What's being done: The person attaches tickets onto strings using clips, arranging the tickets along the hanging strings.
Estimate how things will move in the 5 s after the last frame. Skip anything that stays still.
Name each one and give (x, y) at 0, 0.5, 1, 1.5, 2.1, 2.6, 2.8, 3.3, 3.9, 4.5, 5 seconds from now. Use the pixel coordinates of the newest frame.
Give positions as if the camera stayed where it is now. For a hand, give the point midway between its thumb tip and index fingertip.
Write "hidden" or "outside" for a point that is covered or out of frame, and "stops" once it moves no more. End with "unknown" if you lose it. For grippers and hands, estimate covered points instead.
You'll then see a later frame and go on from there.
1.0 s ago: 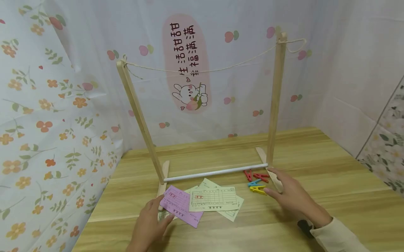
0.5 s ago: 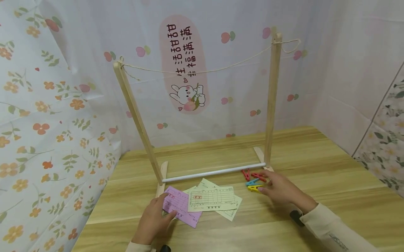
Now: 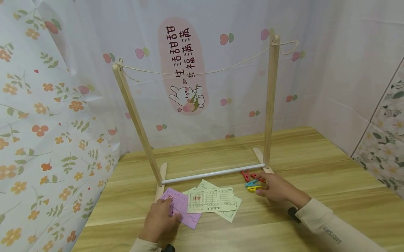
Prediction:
purple paper ticket: (181, 207) (182, 209) (186, 214) (187, 211) (192, 210) (190, 215) (186, 217) (186, 216) (186, 214) (187, 216) (185, 208)
left hand: (178, 210) (183, 218) (184, 220) (187, 223) (192, 225) (190, 223) (188, 224) (187, 222) (181, 219) (182, 213) (181, 205)
right hand: (257, 186) (256, 190) (256, 194) (257, 196) (258, 196) (258, 193) (258, 192) (259, 191) (259, 190) (256, 184) (253, 182)

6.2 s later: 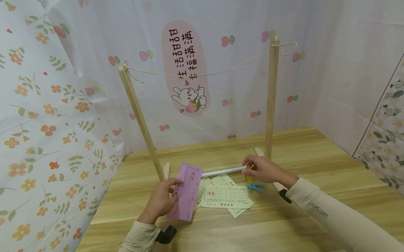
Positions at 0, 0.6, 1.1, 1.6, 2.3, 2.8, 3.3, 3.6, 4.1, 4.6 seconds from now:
purple paper ticket: (186, 192) (186, 185) (184, 179) (184, 173) (183, 164) (181, 158) (179, 152) (179, 149) (177, 144) (177, 138)
yellow clip: (249, 173) (244, 169) (239, 164) (233, 159) (226, 148) (221, 143) (216, 137) (213, 133) (208, 126) (204, 120)
left hand: (181, 191) (181, 184) (180, 179) (179, 173) (178, 164) (175, 160) (175, 155) (174, 151) (172, 146) (172, 140)
right hand: (245, 171) (243, 166) (238, 161) (234, 156) (226, 147) (222, 141) (217, 134) (214, 130) (209, 124) (204, 117)

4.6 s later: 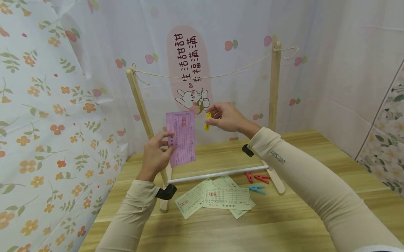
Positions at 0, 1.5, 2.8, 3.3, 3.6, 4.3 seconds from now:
purple paper ticket: (181, 139) (176, 121) (174, 108) (170, 107) (168, 105) (166, 105)
yellow clip: (208, 121) (197, 101) (184, 74) (178, 69) (176, 67) (167, 67)
left hand: (176, 141) (170, 123) (167, 110) (164, 108) (162, 107) (160, 106)
right hand: (208, 118) (195, 97) (184, 69) (179, 62) (176, 60) (169, 59)

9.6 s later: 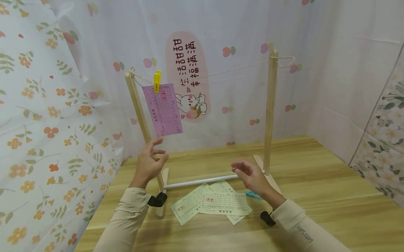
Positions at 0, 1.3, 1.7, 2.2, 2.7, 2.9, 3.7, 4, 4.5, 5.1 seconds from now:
blue clip: (252, 195) (252, 195) (252, 195) (252, 195) (250, 193) (251, 193) (250, 196) (250, 194) (249, 187) (248, 185)
left hand: (167, 147) (186, 160) (193, 174) (197, 189) (196, 198) (196, 200) (193, 205) (188, 205) (187, 203) (186, 199)
right hand: (236, 168) (245, 163) (244, 174) (249, 185) (253, 193) (253, 195) (255, 198) (253, 194) (255, 187) (252, 182)

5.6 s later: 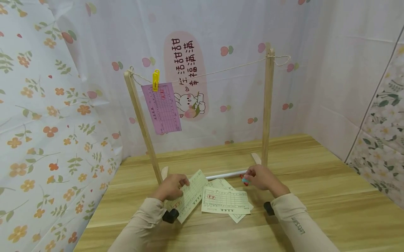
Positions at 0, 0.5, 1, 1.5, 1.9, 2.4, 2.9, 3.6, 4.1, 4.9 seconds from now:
pale green paper ticket: (189, 195) (190, 188) (193, 180) (198, 168) (200, 160) (204, 151) (205, 145) (206, 137) (206, 133) (204, 125)
blue clip: (245, 181) (243, 180) (240, 179) (237, 178) (237, 174) (235, 170) (230, 162) (227, 151) (223, 142) (218, 132)
left hand: (184, 192) (186, 184) (190, 177) (195, 168) (196, 161) (200, 153) (199, 149) (201, 142) (200, 137) (199, 130)
right hand: (248, 179) (246, 178) (244, 176) (241, 174) (240, 170) (235, 165) (230, 157) (225, 146) (221, 137) (216, 127)

